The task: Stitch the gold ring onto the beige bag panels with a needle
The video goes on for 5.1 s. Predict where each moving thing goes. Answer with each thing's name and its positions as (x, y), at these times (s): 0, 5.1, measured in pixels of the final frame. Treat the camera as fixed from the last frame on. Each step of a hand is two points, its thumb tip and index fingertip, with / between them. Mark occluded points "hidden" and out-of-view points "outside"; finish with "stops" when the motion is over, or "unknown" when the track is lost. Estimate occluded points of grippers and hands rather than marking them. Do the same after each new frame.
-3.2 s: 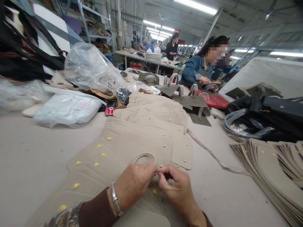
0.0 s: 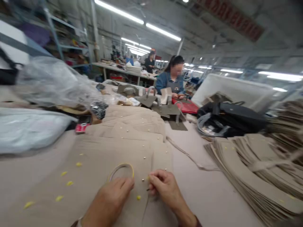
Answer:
right hand: (143, 179)/(143, 183) (144, 168)/(144, 173)

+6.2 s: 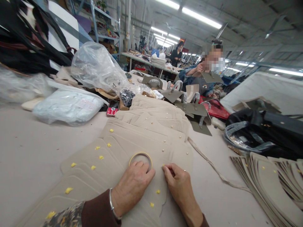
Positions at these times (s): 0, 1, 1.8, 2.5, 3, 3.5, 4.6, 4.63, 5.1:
yellow tape roll (gold ring): (141, 164) (144, 165) (142, 157) (139, 161) (139, 161) (139, 162) (144, 155) (144, 156) (144, 158)
beige studded bag panel: (140, 142) (140, 142) (140, 142) (140, 142) (140, 142) (140, 142) (135, 158) (135, 158) hidden
left hand: (146, 175)/(149, 179) (155, 177)/(159, 164) (150, 168)/(150, 171) (147, 171)/(148, 175) (147, 172)/(148, 175) (148, 172)/(148, 175) (149, 169)/(153, 172) (148, 169)/(153, 172) unknown
right hand: (165, 167)/(163, 171) (161, 176)/(155, 178) (164, 163)/(163, 166) (160, 178)/(159, 183) (160, 175)/(160, 181) (160, 174)/(156, 170) (158, 184)/(155, 185) (158, 184)/(155, 185) unknown

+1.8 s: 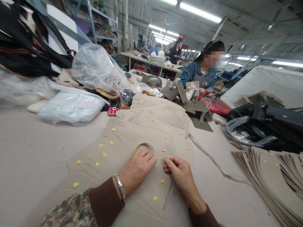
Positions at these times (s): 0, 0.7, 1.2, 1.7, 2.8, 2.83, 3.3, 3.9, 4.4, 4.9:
beige studded bag panel: (140, 148) (140, 148) (140, 148) (140, 148) (137, 154) (137, 155) hidden hidden hidden hidden
right hand: (165, 158)/(164, 161) (161, 172)/(161, 177) (162, 169)/(162, 175) (161, 169)/(158, 166) (160, 179)/(157, 180) (160, 179)/(157, 180) unknown

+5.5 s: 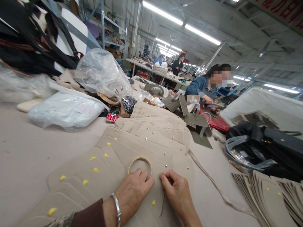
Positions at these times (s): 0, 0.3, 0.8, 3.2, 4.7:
left hand: (144, 184)/(149, 186) (143, 184)/(149, 188) (142, 184)/(148, 187) (151, 187)/(151, 195) (147, 187)/(151, 190)
right hand: (162, 174)/(161, 182) (164, 174)/(164, 172) (162, 176)/(160, 180) (167, 184)/(167, 189) (161, 189)/(160, 197)

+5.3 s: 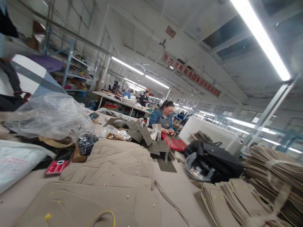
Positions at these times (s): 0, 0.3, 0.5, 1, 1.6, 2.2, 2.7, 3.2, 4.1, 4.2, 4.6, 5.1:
beige studded bag panel: hidden hidden (91, 217) (91, 217) (91, 217) (91, 217) (91, 217) outside hidden hidden hidden hidden

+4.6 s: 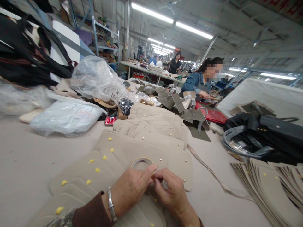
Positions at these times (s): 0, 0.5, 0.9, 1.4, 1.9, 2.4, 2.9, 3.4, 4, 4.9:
yellow tape roll (gold ring): (142, 169) (143, 170) (139, 164) (138, 166) (138, 166) (140, 168) (145, 169) (146, 171) (140, 165) (137, 164)
beige studded bag panel: hidden hidden hidden hidden hidden hidden (135, 152) (135, 152) (135, 152) (130, 162)
left hand: (151, 178)/(156, 170) (153, 181)/(153, 188) (146, 177)/(146, 182) (146, 178)/(147, 181) (146, 176)/(147, 181) (151, 178)/(158, 169) (153, 180)/(158, 174) (153, 180)/(153, 187) (145, 179)/(149, 181) (145, 177)/(148, 178)
right hand: (158, 178)/(153, 182) (159, 173)/(159, 178) (158, 181)/(158, 187) (160, 179)/(160, 178) (158, 179)/(157, 184) (158, 181)/(156, 183) (160, 179)/(155, 183) (161, 169)/(161, 174) (161, 163)/(161, 170) (156, 178)/(154, 182)

